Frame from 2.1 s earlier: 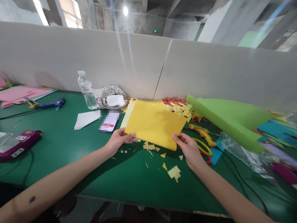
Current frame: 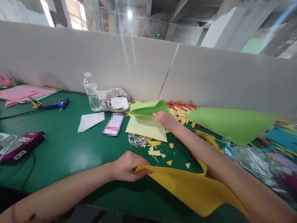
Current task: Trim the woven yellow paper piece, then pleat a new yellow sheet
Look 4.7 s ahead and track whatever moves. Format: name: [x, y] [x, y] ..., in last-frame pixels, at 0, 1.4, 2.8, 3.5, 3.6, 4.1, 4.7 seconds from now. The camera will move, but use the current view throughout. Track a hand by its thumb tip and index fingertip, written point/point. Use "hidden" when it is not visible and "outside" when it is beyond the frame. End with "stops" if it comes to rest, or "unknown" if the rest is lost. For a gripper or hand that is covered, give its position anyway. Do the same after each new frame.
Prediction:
yellow paper sheet: [193, 188] [191, 184] [184, 183] [148, 121] [146, 120] [150, 118] [155, 124]
smaller light green paper sheet: [148, 108] [156, 115] [163, 110] [187, 111] stops
left hand: [150, 172]/[152, 172] [150, 171]/[153, 173] [149, 171]/[153, 173] [139, 136]/[137, 132] [138, 134]/[135, 130] [141, 137]/[138, 133] [143, 141]/[141, 134]
right hand: [160, 118]/[154, 118] [156, 128]/[152, 122] [163, 121]/[160, 122] [181, 113]/[163, 117] [173, 119]/[161, 119] [152, 134]/[153, 125] [163, 130]/[166, 122]

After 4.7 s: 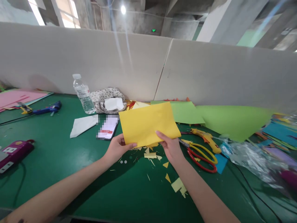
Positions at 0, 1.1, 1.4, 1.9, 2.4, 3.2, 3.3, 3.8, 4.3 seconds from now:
yellow paper sheet: [149, 125] [145, 140] stops
left hand: [137, 145]/[135, 137] [127, 132]/[126, 135] [125, 131]/[127, 133] stops
right hand: [157, 132]/[161, 123] [161, 130]/[162, 127] [161, 130]/[162, 127] [161, 129]/[163, 127] [165, 127]/[166, 128] stops

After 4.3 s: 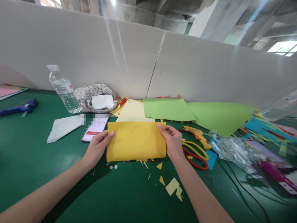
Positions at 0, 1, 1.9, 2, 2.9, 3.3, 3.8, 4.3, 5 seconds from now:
left hand: [115, 133]/[118, 132] [116, 134]/[115, 138] [116, 133]/[116, 137] [116, 133]/[115, 139] [116, 134]/[113, 141] [116, 134]/[112, 142] [117, 134]/[111, 142] [116, 134]/[113, 142] [116, 134]/[110, 143]

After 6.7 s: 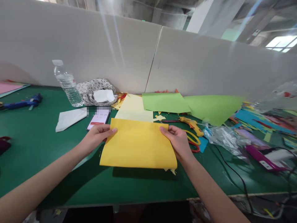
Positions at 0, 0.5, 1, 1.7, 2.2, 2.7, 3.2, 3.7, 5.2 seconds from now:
yellow paper sheet: [138, 144] [137, 153] [137, 155] [138, 156] [139, 156] [140, 159] [138, 160] stops
left hand: [117, 130]/[117, 134] [131, 126]/[135, 125] [131, 133]/[134, 133] [131, 133]/[135, 133] [131, 134]/[135, 133] [130, 136]/[134, 137] [129, 136]/[134, 138] [132, 136]/[136, 136] [131, 135]/[136, 135]
right hand: [159, 128]/[161, 129] [156, 137]/[158, 138] [156, 138]/[158, 139] [156, 138]/[157, 138] [157, 137]/[159, 138] [158, 136]/[160, 137] [160, 138]/[162, 140] [141, 136]/[137, 134] [141, 137]/[136, 128]

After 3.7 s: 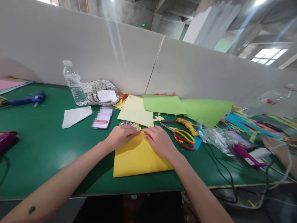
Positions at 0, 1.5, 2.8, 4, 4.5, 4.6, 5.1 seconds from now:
left hand: [136, 134]/[140, 134] [135, 133]/[140, 133] [134, 137]/[137, 138] [134, 138]/[137, 140] [134, 139]/[137, 140] [135, 139]/[137, 140] [135, 139]/[139, 138]
right hand: [145, 134]/[141, 132] [144, 134]/[141, 127] [140, 140]/[140, 138] [109, 163]/[119, 180] [154, 153]/[164, 167] [160, 152]/[170, 167] [151, 148]/[158, 158]

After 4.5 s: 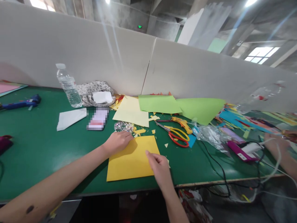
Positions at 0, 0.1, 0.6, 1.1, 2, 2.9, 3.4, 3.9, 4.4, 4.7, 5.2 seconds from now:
yellow paper sheet: [134, 159] [133, 158] [133, 159] [135, 155] [135, 135] [133, 154] [138, 137] [177, 130] [167, 130] [184, 122] [137, 162]
left hand: [129, 139]/[131, 140] [129, 139]/[131, 140] [130, 139]/[134, 137] [127, 137]/[139, 133] [129, 125]/[138, 119] [106, 163]/[108, 154] [108, 144]/[109, 143] [145, 159]/[153, 155] [117, 126]/[126, 121] [120, 125]/[124, 119] [122, 122]/[126, 126]
right hand: [146, 151]/[156, 165] [153, 150]/[163, 165] [145, 147]/[152, 156] [139, 129]/[139, 132] [154, 122]/[153, 123] [150, 165]/[146, 168] [159, 146]/[156, 147] [181, 143]/[183, 136] [169, 146]/[169, 145] [176, 130]/[174, 129] [160, 170]/[150, 165]

